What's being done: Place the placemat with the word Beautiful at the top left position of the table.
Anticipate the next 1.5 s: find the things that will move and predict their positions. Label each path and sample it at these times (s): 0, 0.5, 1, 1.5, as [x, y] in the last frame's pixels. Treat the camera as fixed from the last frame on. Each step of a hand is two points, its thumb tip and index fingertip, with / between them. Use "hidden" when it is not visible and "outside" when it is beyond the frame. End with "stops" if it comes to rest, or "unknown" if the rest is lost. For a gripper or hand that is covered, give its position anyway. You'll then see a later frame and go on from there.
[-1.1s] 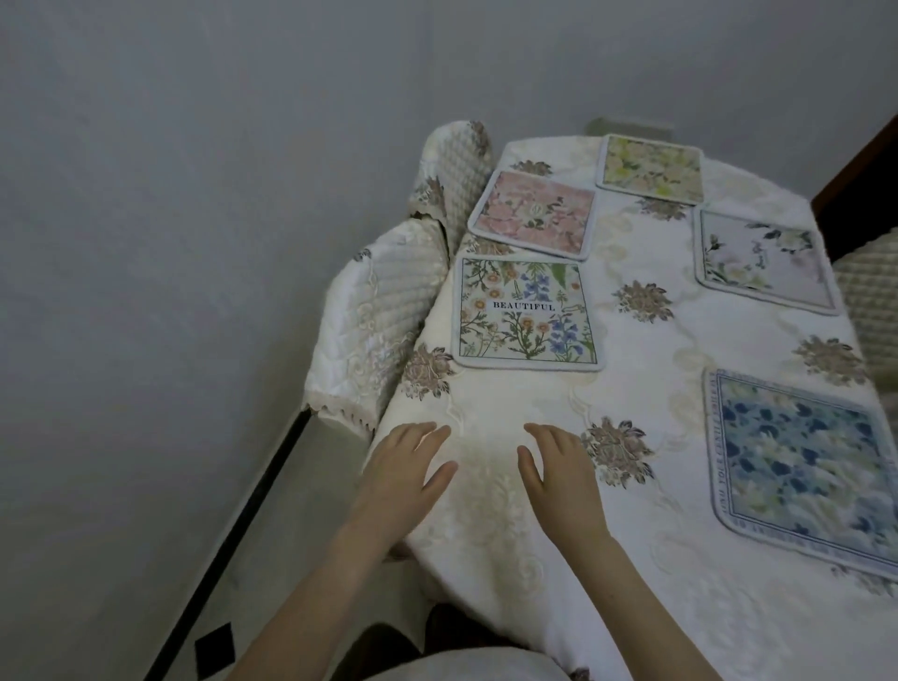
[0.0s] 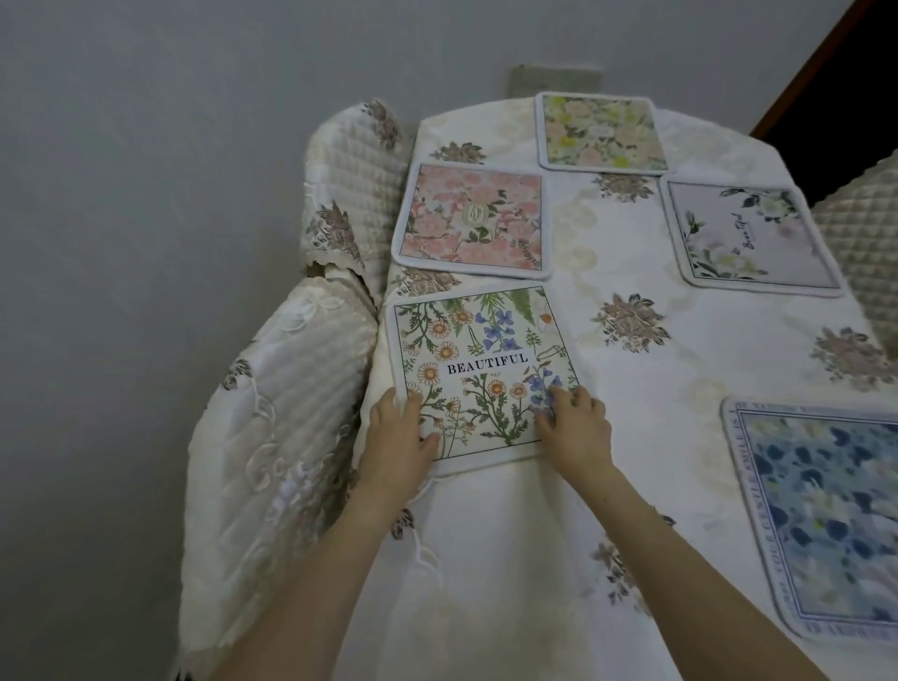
cream wildflower placemat with BEAUTIFUL text: [488, 369] [487, 382] [473, 448] [470, 461]
left hand: [435, 427]/[415, 389] [440, 449]/[409, 402] [411, 510]/[388, 453] [416, 523]/[412, 476]
right hand: [544, 409]/[554, 394] [549, 409]/[562, 395] [532, 497]/[552, 472] [527, 515]/[536, 475]

